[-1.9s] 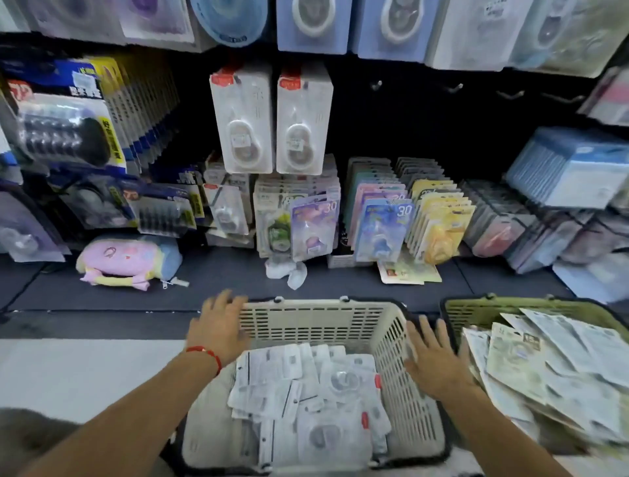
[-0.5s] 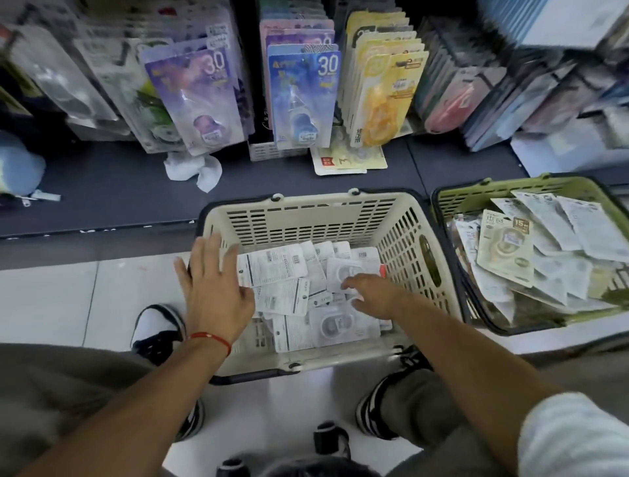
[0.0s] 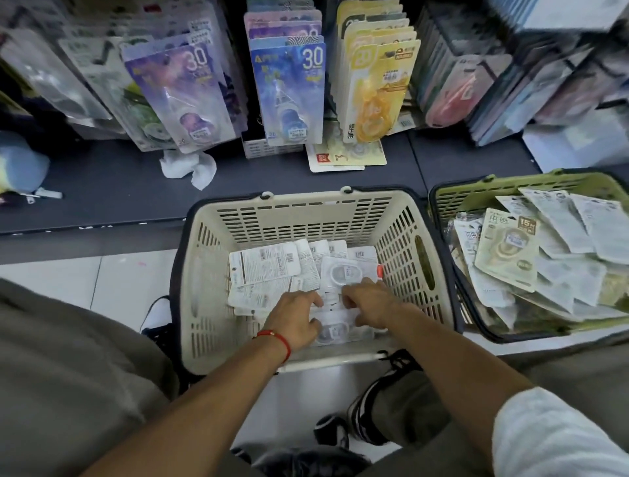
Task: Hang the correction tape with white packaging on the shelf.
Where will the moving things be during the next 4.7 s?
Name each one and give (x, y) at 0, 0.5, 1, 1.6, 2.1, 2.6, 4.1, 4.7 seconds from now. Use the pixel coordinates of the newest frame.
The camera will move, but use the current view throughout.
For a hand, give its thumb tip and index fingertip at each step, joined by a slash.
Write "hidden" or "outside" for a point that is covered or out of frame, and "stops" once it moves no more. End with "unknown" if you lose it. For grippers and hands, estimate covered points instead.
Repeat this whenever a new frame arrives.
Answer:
white correction tape pack: (336, 328) (295, 272) (272, 273) (273, 282) (238, 273) (264, 269) (50, 53) outside
white correction tape pack: (349, 274) (340, 274) (341, 266) (298, 270) (260, 273) (278, 272) (98, 51) outside
white correction tape pack: hidden hidden hidden (341, 276) (343, 268) (295, 290) (147, 58) outside
white correction tape pack: hidden hidden hidden hidden hidden hidden (189, 26) outside
left hand: (314, 320)/(321, 302) (293, 293)/(289, 278) (274, 276)/(273, 264) (292, 293)/(273, 273) (269, 279)/(252, 265) (287, 296)/(281, 270) (166, 72)/(132, 43) outside
right hand: (357, 320)/(349, 306) (347, 277)/(347, 275) (348, 276)/(356, 263) (357, 277)/(355, 254) (359, 280)/(350, 254) (307, 275)/(309, 251) (205, 75)/(239, 43) outside

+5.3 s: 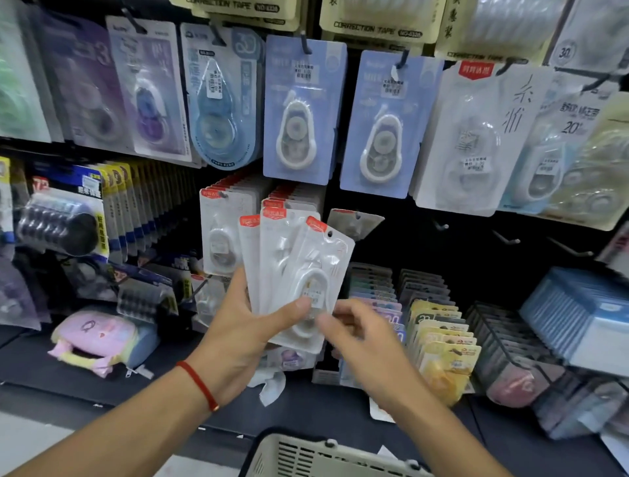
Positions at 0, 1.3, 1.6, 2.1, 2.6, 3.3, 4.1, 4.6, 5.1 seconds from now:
white correction tape pack: (251, 261) (266, 255) (290, 268) (286, 262) (335, 273) (350, 251) (347, 218) (351, 261) (351, 261)
white correction tape pack: (277, 254) (306, 270) (345, 272) (357, 264) (370, 224) hidden hidden hidden hidden
white correction tape pack: (313, 285) (358, 235) hidden hidden hidden hidden hidden hidden hidden
left hand: (313, 309)/(286, 258) (308, 280)/(288, 257) (302, 276)/(302, 264) (289, 279)/(289, 260) (320, 295)/(317, 265) (295, 304)/(303, 259) (279, 314)/(294, 264) outside outside
right hand: (320, 313)/(320, 311) (349, 301)/(356, 291) (351, 292)/(356, 283) (371, 269)/(376, 262) (347, 290)/(350, 282) (359, 294)/(381, 265) (348, 269)/(339, 237) outside outside

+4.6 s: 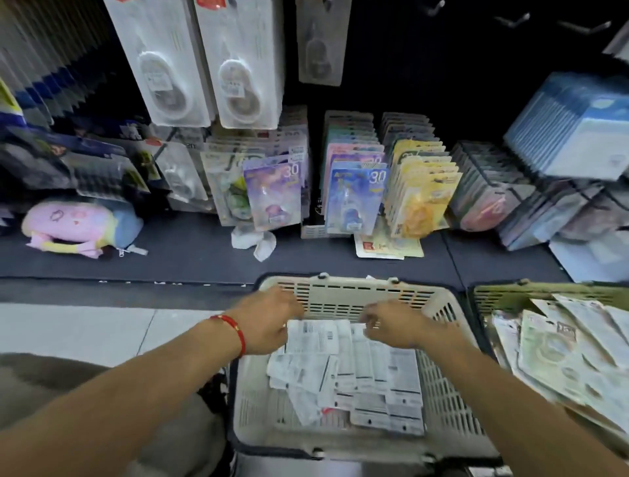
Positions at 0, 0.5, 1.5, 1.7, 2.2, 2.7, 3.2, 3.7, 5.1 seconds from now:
white correction tape pack: hidden hidden (278, 335) (273, 336) (308, 346) (270, 350) (296, 355) (275, 343) (261, 112)
white correction tape pack: hidden hidden (316, 356) (330, 335) (306, 316) (282, 330) (313, 345) (291, 337) (274, 32)
white correction tape pack: hidden hidden hidden hidden hidden (342, 354) (364, 333) (314, 343) (291, 128)
white correction tape pack: hidden hidden hidden hidden hidden hidden hidden (363, 350) (338, 132)
left hand: (283, 321)/(304, 309) (274, 356)/(289, 343) (267, 317)/(272, 310) (259, 316)/(263, 309) (308, 307)/(302, 304) (291, 330)/(271, 313) (324, 346)/(308, 325) (318, 351)/(294, 325) (322, 138)/(290, 83)
right hand: (367, 326)/(361, 321) (325, 386)/(311, 334) (338, 382)/(324, 343) (346, 344)/(342, 339) (329, 343)/(335, 342) (342, 398)/(332, 349) (378, 304)/(379, 327) (367, 404)/(350, 357) (354, 132)/(346, 131)

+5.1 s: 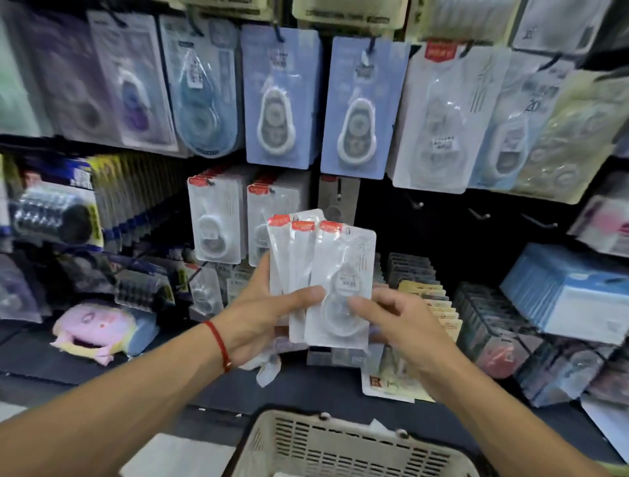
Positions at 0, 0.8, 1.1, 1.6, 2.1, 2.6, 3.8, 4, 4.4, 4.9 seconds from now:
white correction tape pack: (279, 270) (214, 224) (226, 235) (247, 249) (240, 236) (233, 233) (257, 238) (265, 239) (326, 249) (336, 239)
white correction tape pack: (297, 218) (233, 207) (241, 213) (272, 243) (275, 240) (270, 237) (337, 241) (334, 236) hidden hidden
white correction tape pack: (302, 280) (267, 241) (277, 249) (333, 254) (340, 241) (338, 244) hidden hidden hidden hidden
white correction tape pack: (341, 285) (339, 242) (335, 224) (335, 224) hidden hidden hidden hidden hidden hidden
left hand: (324, 296)/(305, 249) (274, 252)/(241, 207) (285, 260)/(253, 211) (287, 254)/(272, 231) (286, 254)/(259, 218) (283, 248)/(253, 214) (265, 259)/(255, 226) (272, 260)/(260, 237) (303, 280)/(298, 242) (288, 280)/(300, 248)
right hand: (352, 292)/(346, 289) (346, 249)/(350, 238) (336, 267)/(352, 248) (338, 267)/(349, 256) (348, 247)/(359, 240) (344, 245)/(358, 243) (346, 242)/(357, 238) (337, 263)/(361, 244) (331, 263)/(335, 255) (343, 264)/(363, 239)

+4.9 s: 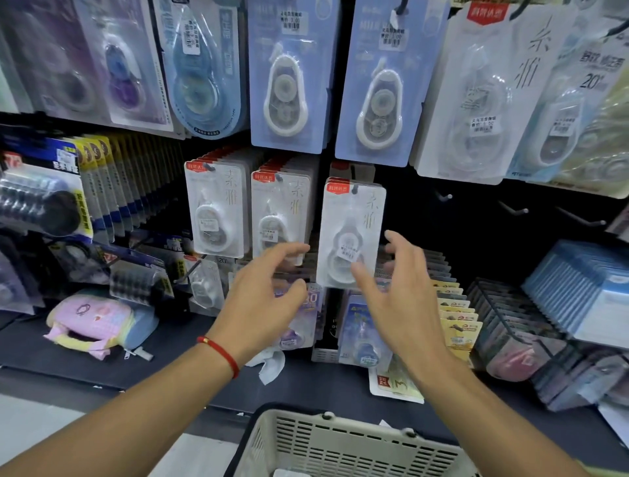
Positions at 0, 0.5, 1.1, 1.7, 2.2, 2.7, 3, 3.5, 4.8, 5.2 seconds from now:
white correction tape pack: (351, 234) (346, 199) (346, 219) stops
left hand: (298, 280)/(311, 245) (280, 286)/(293, 229) (278, 379)/(302, 356) outside outside outside outside outside outside outside
right hand: (359, 263)/(381, 235) (338, 249)/(336, 215) (378, 352)/(376, 361) outside outside outside outside outside outside outside

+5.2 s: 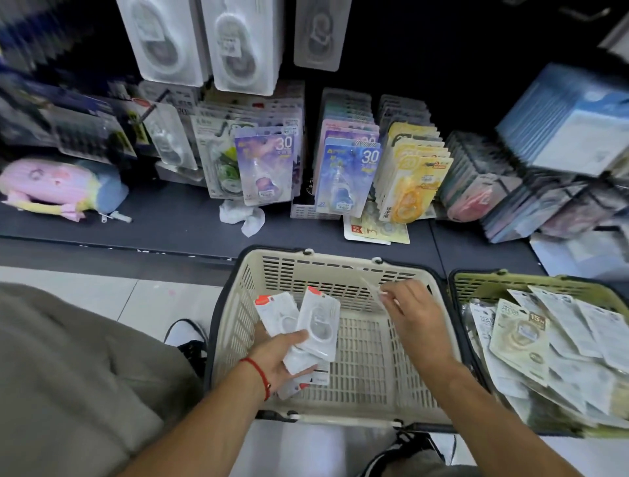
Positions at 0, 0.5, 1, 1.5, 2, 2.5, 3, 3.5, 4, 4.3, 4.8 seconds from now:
white correction tape pack: (267, 315) (280, 303) (287, 295) (265, 305) (254, 309) (276, 288) (260, 186) (193, 46) outside outside (164, 17)
white correction tape pack: (286, 329) (299, 318) (300, 320) (278, 326) (270, 326) (290, 305) (283, 206) (208, 35) outside outside (195, 11)
white correction tape pack: (318, 323) (331, 304) (334, 313) (307, 324) (299, 324) (321, 302) (318, 197) (268, 58) (211, 3) (223, 10) (306, 30)
white correction tape pack: (374, 293) (351, 324) (357, 341) (351, 322) (346, 339) (339, 306) (355, 200) (354, 55) (328, 32) (323, 39) (323, 39)
left hand: (312, 339)/(303, 322) (325, 335)/(312, 305) (327, 344)/(307, 305) (299, 347)/(283, 314) (290, 347)/(276, 311) (313, 329)/(293, 291) (315, 233)/(291, 181) (250, 86)/(224, 30) (198, 38)/outside (213, 40)/outside (228, 47)/(204, 6)
right hand: (384, 297)/(384, 287) (341, 305)/(356, 285) (354, 317)/(361, 305) (361, 341)/(364, 328) (345, 343)/(357, 330) (334, 291)/(333, 274) (336, 197)/(354, 182) (352, 39)/(375, 9) (335, 8)/outside (331, 29)/(361, 25) (306, 59)/(323, 37)

